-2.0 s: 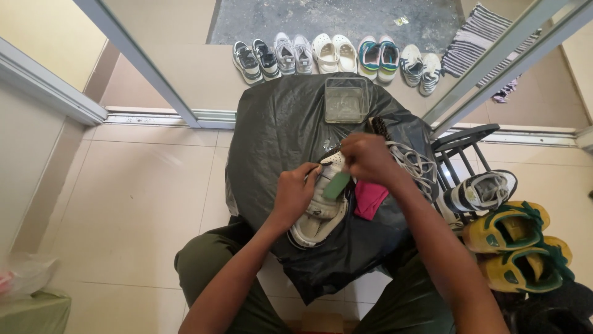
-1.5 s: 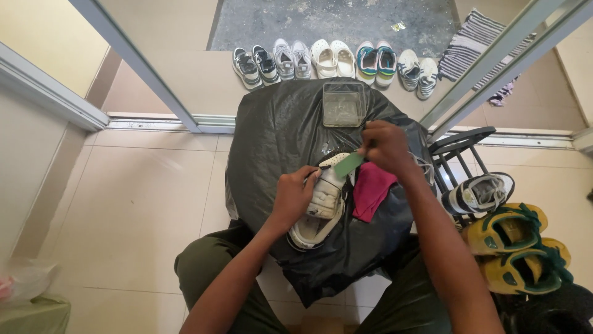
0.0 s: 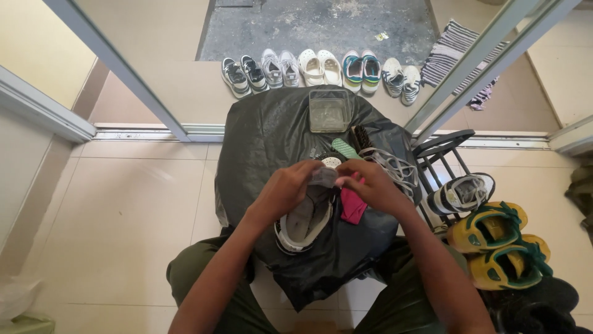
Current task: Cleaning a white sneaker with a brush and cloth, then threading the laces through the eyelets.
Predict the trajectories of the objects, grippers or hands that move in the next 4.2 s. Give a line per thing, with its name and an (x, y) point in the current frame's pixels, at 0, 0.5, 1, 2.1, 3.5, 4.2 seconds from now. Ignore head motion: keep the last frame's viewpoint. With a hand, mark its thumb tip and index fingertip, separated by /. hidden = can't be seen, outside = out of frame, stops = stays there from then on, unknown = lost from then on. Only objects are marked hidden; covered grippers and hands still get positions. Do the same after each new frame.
white and black sneaker: (309, 206) (309, 202) (308, 201) (312, 200) (297, 199) (298, 194)
green scrub brush: (350, 152) (350, 152) (350, 152) (356, 151) (363, 156) (363, 156)
grey-white shoelace: (393, 170) (393, 170) (393, 170) hidden (396, 158) (387, 162)
left hand: (309, 173)/(323, 165) (318, 176)/(320, 171) (320, 151)/(308, 165) (284, 211)/(318, 202) (297, 163)/(309, 167) (280, 202)/(279, 185)
right hand: (336, 181)/(336, 173) (332, 172)/(333, 171) (334, 164)/(338, 170) (373, 160)/(364, 159) (399, 129)/(398, 124) (387, 152)/(375, 142)

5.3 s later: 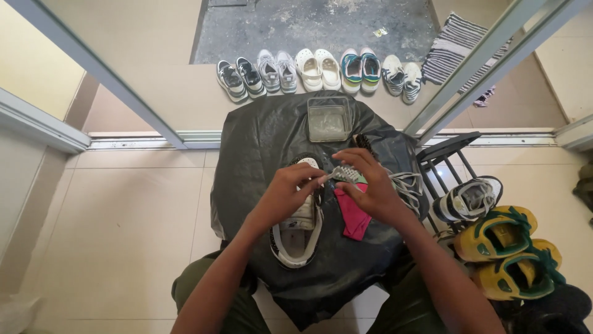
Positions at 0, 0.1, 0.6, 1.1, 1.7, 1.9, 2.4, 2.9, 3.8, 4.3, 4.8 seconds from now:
left hand: (324, 178)/(329, 177) (327, 181)/(333, 170) (320, 193)/(309, 186) (313, 191)/(317, 181) (314, 190)/(317, 179) (314, 186)/(317, 179) (312, 186)/(318, 180) (311, 186)/(313, 184) stops
right hand: (336, 183)/(334, 157) (331, 185)/(329, 161) (333, 175)/(329, 171) (329, 177)/(327, 178) (326, 184)/(323, 182) (324, 184)/(323, 183) (320, 182)/(321, 180) (314, 190)/(315, 184) (321, 207)/(319, 201) (322, 185)/(320, 181) (321, 184)/(320, 182)

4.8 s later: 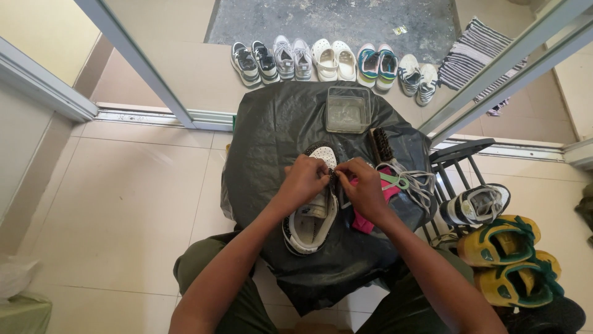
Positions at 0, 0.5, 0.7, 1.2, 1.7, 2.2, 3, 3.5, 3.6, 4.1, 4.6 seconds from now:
grey-white shoelace: (402, 180) (401, 179) (401, 179) (400, 179) (401, 180) (396, 179) (353, 181) (339, 174) (339, 174) (343, 174) (337, 172)
left hand: (328, 177)/(328, 175) (328, 178)/(329, 174) (326, 176)/(328, 175) (328, 177)/(330, 176) (327, 178)/(330, 175) (322, 176)/(327, 171) (311, 154)/(310, 155) (264, 151)/(273, 130) (303, 157)/(308, 145) (323, 175)/(322, 174) (287, 141)/(287, 131)
right hand: (337, 172)/(335, 171) (334, 176)/(332, 173) (333, 184)/(337, 177) (330, 195)/(339, 193) (336, 194)/(341, 199) (334, 195)/(340, 198) (341, 194)/(347, 204) stops

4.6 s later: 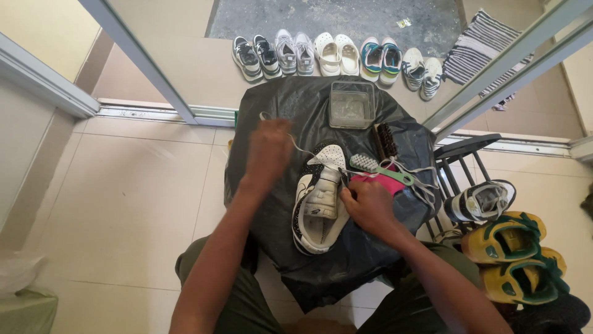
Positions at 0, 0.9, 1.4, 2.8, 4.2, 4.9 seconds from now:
grey-white shoelace: (341, 170) (327, 162) (303, 149) (361, 175) (376, 175) (307, 149)
left hand: (290, 138)/(290, 129) (282, 127)/(280, 127) (330, 177)/(326, 175) (329, 175)/(325, 175) (330, 174)/(324, 173) (330, 170)/(327, 169)
right hand: (344, 191)/(349, 197) (346, 191)/(350, 198) (344, 187)/(348, 198) (400, 166)/(402, 165) (418, 173)/(411, 173) (338, 194)/(341, 182)

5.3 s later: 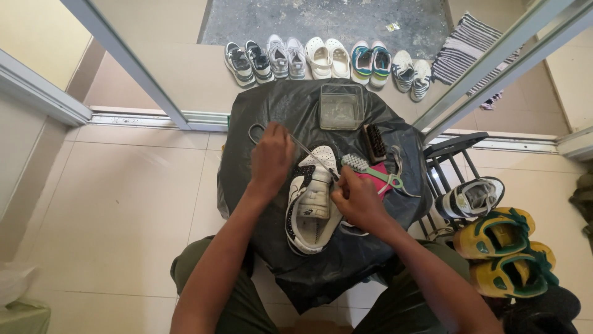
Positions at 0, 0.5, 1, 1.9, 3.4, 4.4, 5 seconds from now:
grey-white shoelace: (308, 153) (289, 168) (280, 190) (323, 169) (329, 188) (326, 191) (315, 188)
left hand: (290, 139)/(286, 137) (280, 156)/(279, 158) (267, 151)/(274, 141) (340, 172)/(338, 163) (322, 179)/(315, 166) (317, 172)/(314, 168) (309, 162)/(313, 159)
right hand: (339, 193)/(340, 188) (341, 193)/(344, 187) (340, 192)/(342, 185) (345, 166)/(341, 158) (333, 164)/(333, 162) (331, 166)/(330, 163) (320, 168)/(320, 165)

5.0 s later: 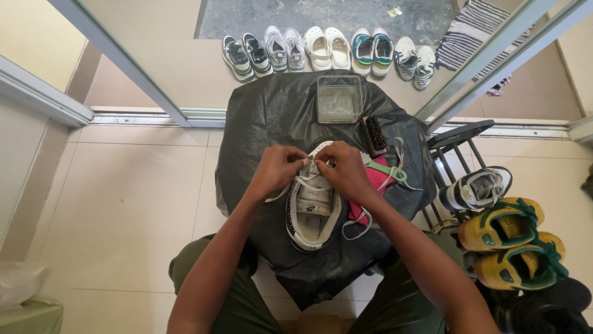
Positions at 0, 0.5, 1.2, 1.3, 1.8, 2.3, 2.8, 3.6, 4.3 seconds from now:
grey-white shoelace: (312, 185) (312, 185) (312, 186) (311, 186) (294, 176) (298, 183) (302, 178) (293, 177) (305, 168)
left hand: (305, 159)/(309, 155) (315, 159)/(313, 159) (312, 157)/(309, 158) (314, 156)/(311, 159) (275, 127)/(276, 128) (292, 142)/(301, 130) (296, 159)/(300, 152) (306, 162)/(306, 160) (311, 167)/(318, 160)

